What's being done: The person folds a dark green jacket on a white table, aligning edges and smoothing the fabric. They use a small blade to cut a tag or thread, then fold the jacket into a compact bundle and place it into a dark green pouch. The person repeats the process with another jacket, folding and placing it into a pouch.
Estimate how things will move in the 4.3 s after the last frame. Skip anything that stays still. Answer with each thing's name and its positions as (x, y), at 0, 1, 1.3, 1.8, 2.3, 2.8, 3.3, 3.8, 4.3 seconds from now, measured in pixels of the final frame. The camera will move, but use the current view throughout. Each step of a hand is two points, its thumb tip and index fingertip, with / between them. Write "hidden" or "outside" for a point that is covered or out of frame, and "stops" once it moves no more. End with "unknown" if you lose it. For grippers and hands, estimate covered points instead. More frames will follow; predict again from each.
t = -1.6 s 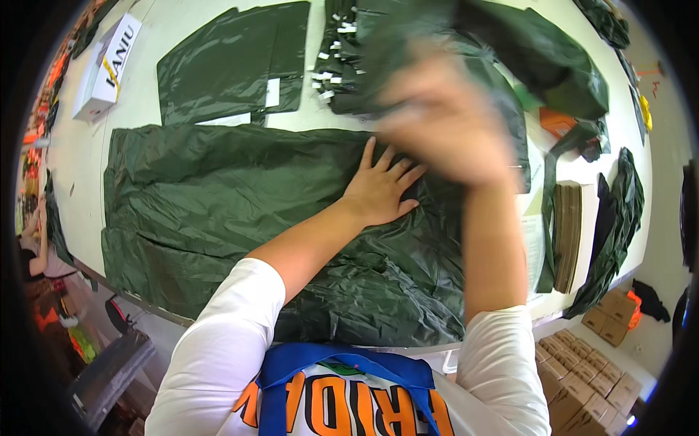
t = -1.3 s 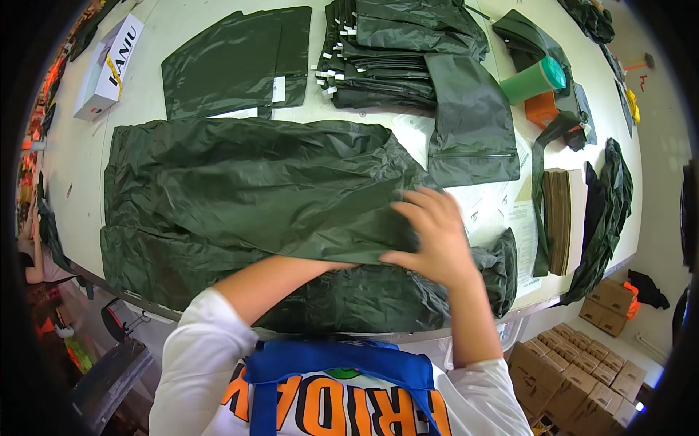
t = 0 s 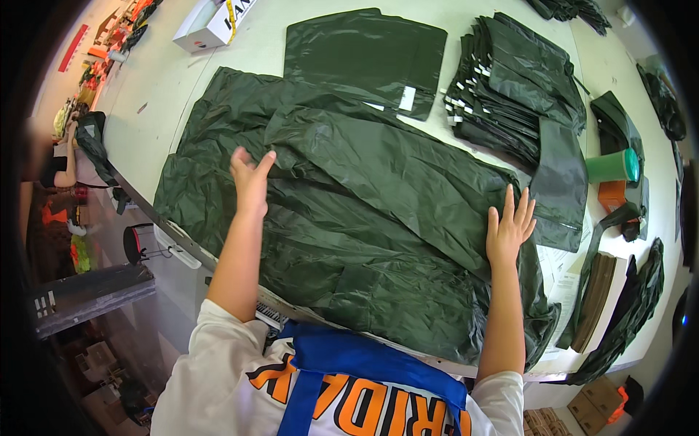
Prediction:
dark green jacket: (355, 213) (352, 200) (318, 216) (314, 265) (363, 263) (361, 273) (383, 274) (369, 272) (313, 250)
left hand: (275, 154)/(252, 149) (311, 106)/(320, 88) (270, 124)/(274, 117) (245, 278)/(244, 265) (356, 272)/(360, 242) (377, 219)/(380, 219) (392, 267)/(402, 238) (373, 296)/(385, 261) (232, 242)/(212, 242)
right hand: (493, 212)/(511, 189) (507, 189)/(512, 170) (527, 253)/(531, 243) (439, 347)/(438, 349) (529, 319)/(537, 291) (534, 308)/(535, 300) (538, 319)/(544, 296) (533, 316)/(537, 287) (394, 218)/(409, 224)

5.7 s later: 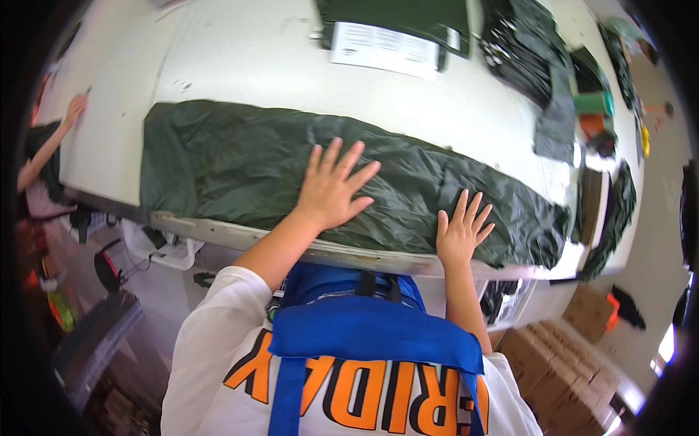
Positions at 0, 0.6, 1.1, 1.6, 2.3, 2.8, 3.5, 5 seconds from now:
dark green jacket: (366, 183) (386, 192) (360, 187) (395, 209) (526, 203) (513, 206) (483, 191) (491, 212)
left hand: (368, 200)/(377, 166) (363, 198)/(372, 167) (214, 215)/(209, 214) (218, 258)/(193, 188) (492, 253)/(522, 251) (416, 224)/(446, 194) (368, 167)/(365, 130) (528, 200)/(537, 194)
right hand: (440, 213)/(464, 192) (439, 204)/(471, 182) (400, 213)/(435, 183) (384, 244)/(415, 203) (387, 192)/(396, 172) (550, 258)/(551, 264) (544, 209)/(537, 212) (538, 239)/(536, 247)

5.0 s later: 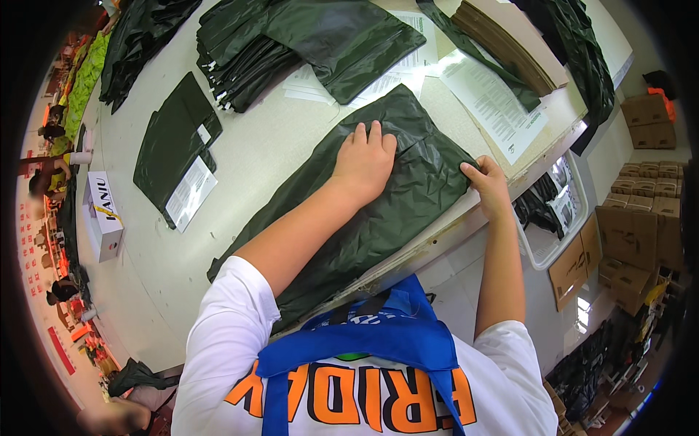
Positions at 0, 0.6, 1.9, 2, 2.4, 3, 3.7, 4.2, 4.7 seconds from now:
dark green jacket: (349, 213) (351, 217) (374, 195) (371, 200) (375, 201) (379, 203) (362, 272) (361, 203) (353, 208)
small pink thread snips: hidden hidden hidden hidden hidden hidden (359, 172) (430, 143) (480, 126)
left hand: (380, 157)/(384, 140) (408, 174)/(415, 145) (415, 141)/(398, 84) (417, 130)/(386, 84) (401, 137)/(389, 125) (385, 168)/(379, 142) (292, 245)/(307, 241) (338, 183)/(343, 156) (370, 144)/(353, 116)
right hand: (463, 164)/(474, 172) (471, 167)/(478, 160) (469, 180)/(469, 159) (466, 174)/(466, 150) (453, 184)/(455, 159) (450, 163)/(444, 158) (462, 198)/(443, 176) (386, 169)/(385, 162) (489, 142)/(485, 131)

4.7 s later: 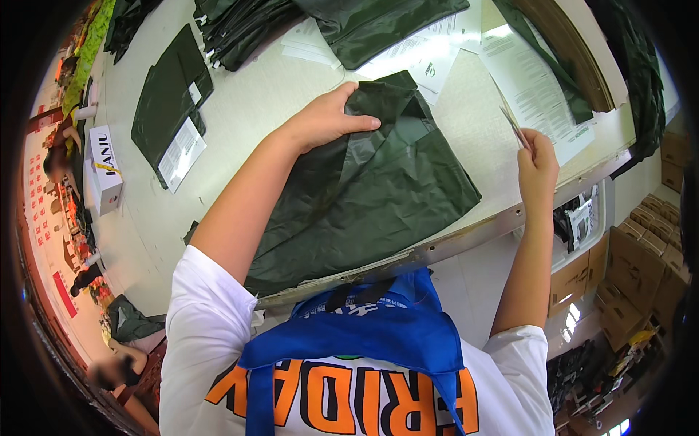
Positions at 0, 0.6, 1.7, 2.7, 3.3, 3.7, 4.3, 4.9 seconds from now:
dark green jacket: (344, 196) (332, 182) (335, 184) (326, 183) (342, 194) (345, 190) (349, 199) (321, 239)
small pink thread snips: (517, 130) (468, 116) (484, 186) (502, 130) stops
left hand: (374, 124)/(360, 84) (434, 158)/(422, 153) (436, 206)/(439, 201) (443, 205)/(442, 186) (366, 116)/(359, 85) (367, 116)/(365, 105) (376, 108)/(386, 84) (325, 191)/(367, 150)
right hand: (522, 147)/(520, 132) (461, 135)/(462, 130) (488, 199)/(484, 180) (500, 134)/(515, 119) (464, 190)/(473, 172) (464, 167)/(457, 146) (469, 220)/(472, 200) (406, 265)/(427, 236)

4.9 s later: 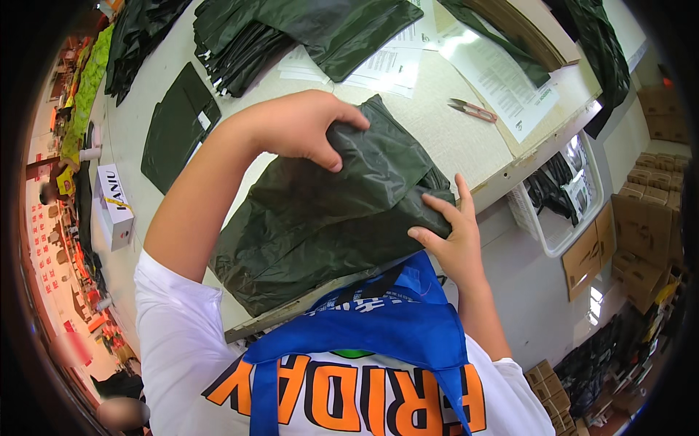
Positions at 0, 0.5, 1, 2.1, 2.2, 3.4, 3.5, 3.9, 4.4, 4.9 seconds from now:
dark green jacket: (333, 213) (332, 211) (318, 210) (303, 221) (319, 209) (370, 171) (373, 167) (376, 170) (374, 167) (363, 159)
left hand: (332, 163)/(361, 131) (364, 140)/(379, 144) (273, 175)/(259, 138) (313, 245)/(291, 213) (301, 239)/(278, 211) (365, 252)/(344, 203) (365, 248)/(342, 200) (364, 243)/(333, 195) (351, 244)/(307, 207) (331, 233)/(299, 207)
right hand: (413, 230)/(426, 202) (419, 180)/(441, 151) (397, 147)/(411, 138) (375, 127)/(364, 97) (383, 125)/(374, 96) (371, 193)/(351, 178) (367, 222)/(366, 200) (478, 167)/(468, 169) (462, 215)/(461, 199) (443, 211)/(447, 185)

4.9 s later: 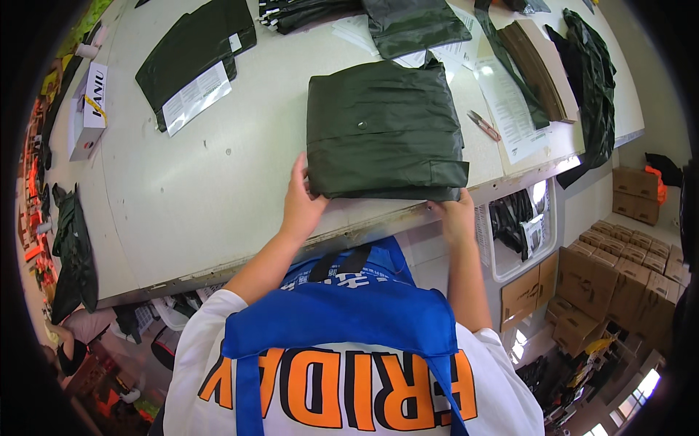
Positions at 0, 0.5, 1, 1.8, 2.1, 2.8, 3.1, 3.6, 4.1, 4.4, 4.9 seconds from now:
dark green jacket: (384, 131) (356, 119) (352, 118) (361, 100) (360, 99) (362, 97) (358, 98) (356, 93) (358, 94) (354, 100) (351, 97)
left hand: (329, 191)/(304, 157) (367, 205)/(370, 206) (373, 200)/(375, 202) (379, 183)/(376, 172) (381, 185)/(380, 170) (376, 181)/(373, 171) (381, 176)/(379, 168) (376, 161)/(377, 151) (381, 170)/(374, 160) (363, 182)/(339, 158) (386, 166)/(383, 142)
right hand: (440, 199)/(446, 179) (415, 146)/(405, 156) (433, 100)/(430, 97) (447, 105)/(442, 104) (416, 136)/(408, 136) (442, 117)/(431, 87) (430, 133)/(427, 119) (410, 138)/(406, 134) (405, 156)/(403, 161) (422, 109)/(412, 103) (412, 111)/(410, 109)

